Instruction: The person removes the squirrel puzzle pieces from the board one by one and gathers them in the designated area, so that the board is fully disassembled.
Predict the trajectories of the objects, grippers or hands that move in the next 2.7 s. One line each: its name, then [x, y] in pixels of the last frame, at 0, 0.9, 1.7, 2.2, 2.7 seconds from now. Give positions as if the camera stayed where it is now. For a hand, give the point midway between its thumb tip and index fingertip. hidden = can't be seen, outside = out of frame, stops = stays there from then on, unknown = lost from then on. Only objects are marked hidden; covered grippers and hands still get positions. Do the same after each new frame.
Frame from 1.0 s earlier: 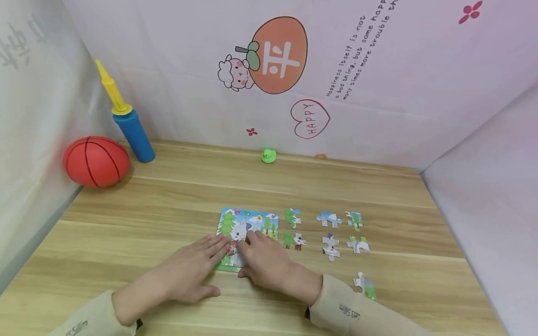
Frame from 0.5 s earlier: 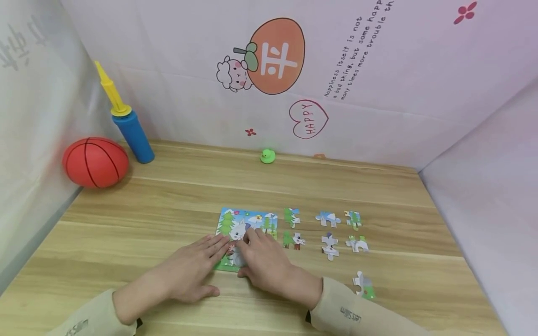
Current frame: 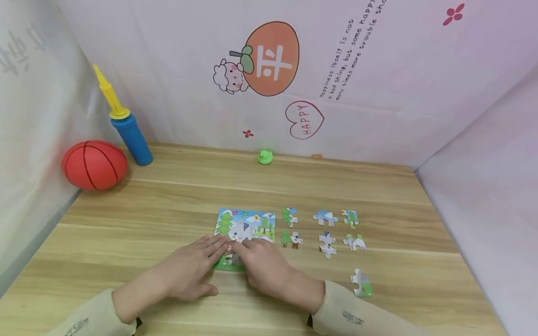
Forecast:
gray and white squirrel puzzle piece: [239, 259] [324, 274] stops
right hand: [244, 255] [329, 272] [327, 270] [318, 262] [237, 251]

